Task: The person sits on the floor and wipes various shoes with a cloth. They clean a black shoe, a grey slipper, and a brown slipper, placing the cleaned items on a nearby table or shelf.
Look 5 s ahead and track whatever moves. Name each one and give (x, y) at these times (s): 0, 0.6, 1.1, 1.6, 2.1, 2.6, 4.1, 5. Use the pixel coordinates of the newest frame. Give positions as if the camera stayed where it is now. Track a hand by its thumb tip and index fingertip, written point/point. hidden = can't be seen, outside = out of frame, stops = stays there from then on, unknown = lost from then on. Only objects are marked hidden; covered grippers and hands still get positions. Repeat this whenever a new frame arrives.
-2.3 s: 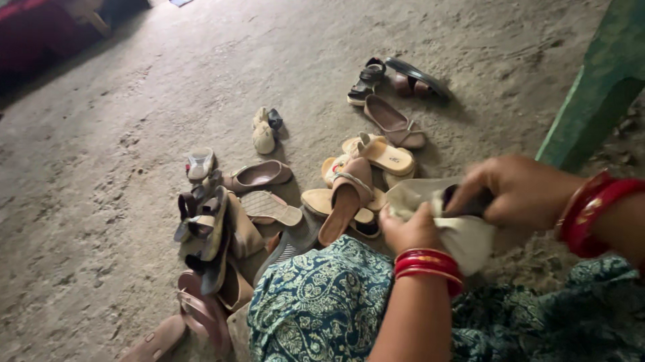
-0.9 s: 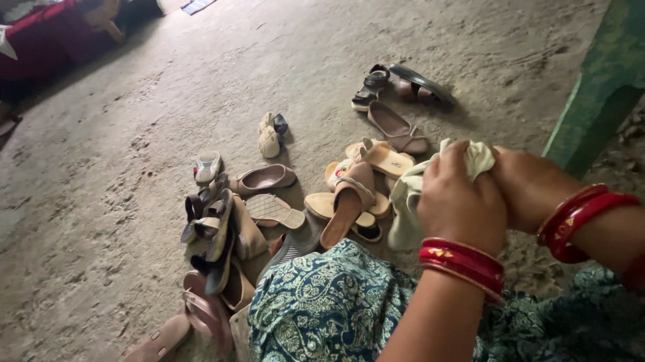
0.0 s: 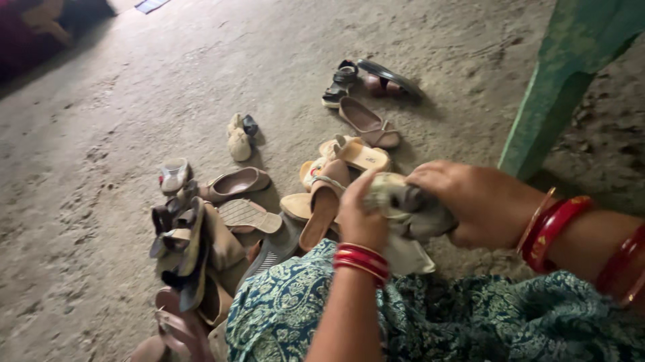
off-white cloth: (395, 221) (403, 235) (411, 235) (404, 230) (386, 242) (401, 226) (414, 176) (457, 177)
grey slipper: (423, 209) (430, 206) (435, 205) (419, 188) (417, 210) (426, 198) (451, 168) (476, 151)
left hand: (378, 200)/(376, 168) (382, 211)/(386, 170) (395, 189)/(403, 165) (373, 198)/(386, 194) (363, 202)/(364, 197) (371, 196)/(358, 200) (393, 145)/(366, 134) (437, 134)/(437, 125)
right hand: (454, 229)/(408, 175) (443, 219)/(409, 174) (453, 218)/(412, 170) (435, 214)/(416, 160) (441, 240)/(413, 191) (446, 239)/(455, 219) (448, 181)/(427, 173) (472, 161)/(448, 147)

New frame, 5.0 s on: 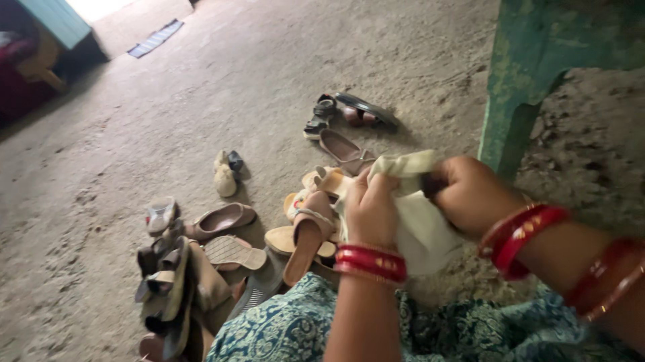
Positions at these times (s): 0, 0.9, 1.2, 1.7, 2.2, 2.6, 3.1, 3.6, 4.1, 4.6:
off-white cloth: (415, 211) (398, 198) (403, 186) (399, 182) (392, 181) (390, 180) (428, 198) (390, 211) (375, 196) (384, 164)
grey slipper: (431, 185) (423, 158) (433, 179) (414, 154) (418, 183) (409, 144) (414, 135) (393, 169) (440, 194) (426, 188)
left hand: (392, 173)/(394, 163) (425, 196)/(396, 174) (388, 160)/(366, 156) (432, 164)/(411, 159) (375, 152)/(357, 154) (396, 157)/(406, 169) (443, 197)/(410, 168) (405, 212)/(384, 195) (429, 224)/(402, 173) (400, 182)/(394, 158)
right hand: (428, 194)/(406, 182) (435, 164)/(426, 158) (427, 186)/(414, 175) (431, 165)/(423, 162) (418, 189)/(409, 177) (428, 154)/(425, 155) (426, 127)/(417, 138) (400, 192)/(395, 176) (417, 176)/(408, 177) (413, 174)/(398, 174)

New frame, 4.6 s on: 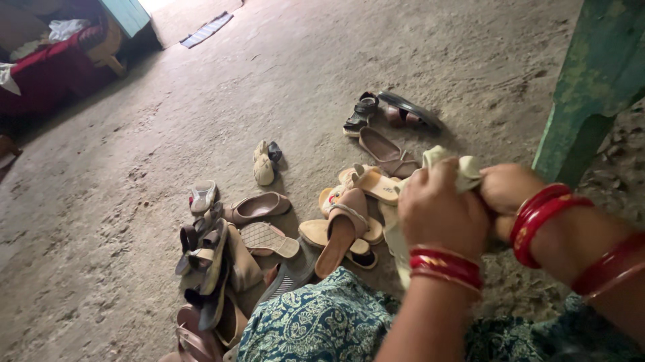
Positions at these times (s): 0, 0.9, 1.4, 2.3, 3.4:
off-white cloth: (438, 166) (444, 246) (457, 226) (478, 199) (480, 165)
grey slipper: (476, 195) (448, 180) (438, 170) (507, 177) hidden
left hand: (455, 186)/(450, 161) (425, 190)/(417, 185) (425, 185)/(408, 175) (472, 139)/(449, 136) (547, 140)/(534, 130)
right hand: (463, 179)/(447, 178) (452, 207)/(432, 198) (445, 180)/(450, 192) (504, 188)/(496, 161) (523, 153)/(521, 146)

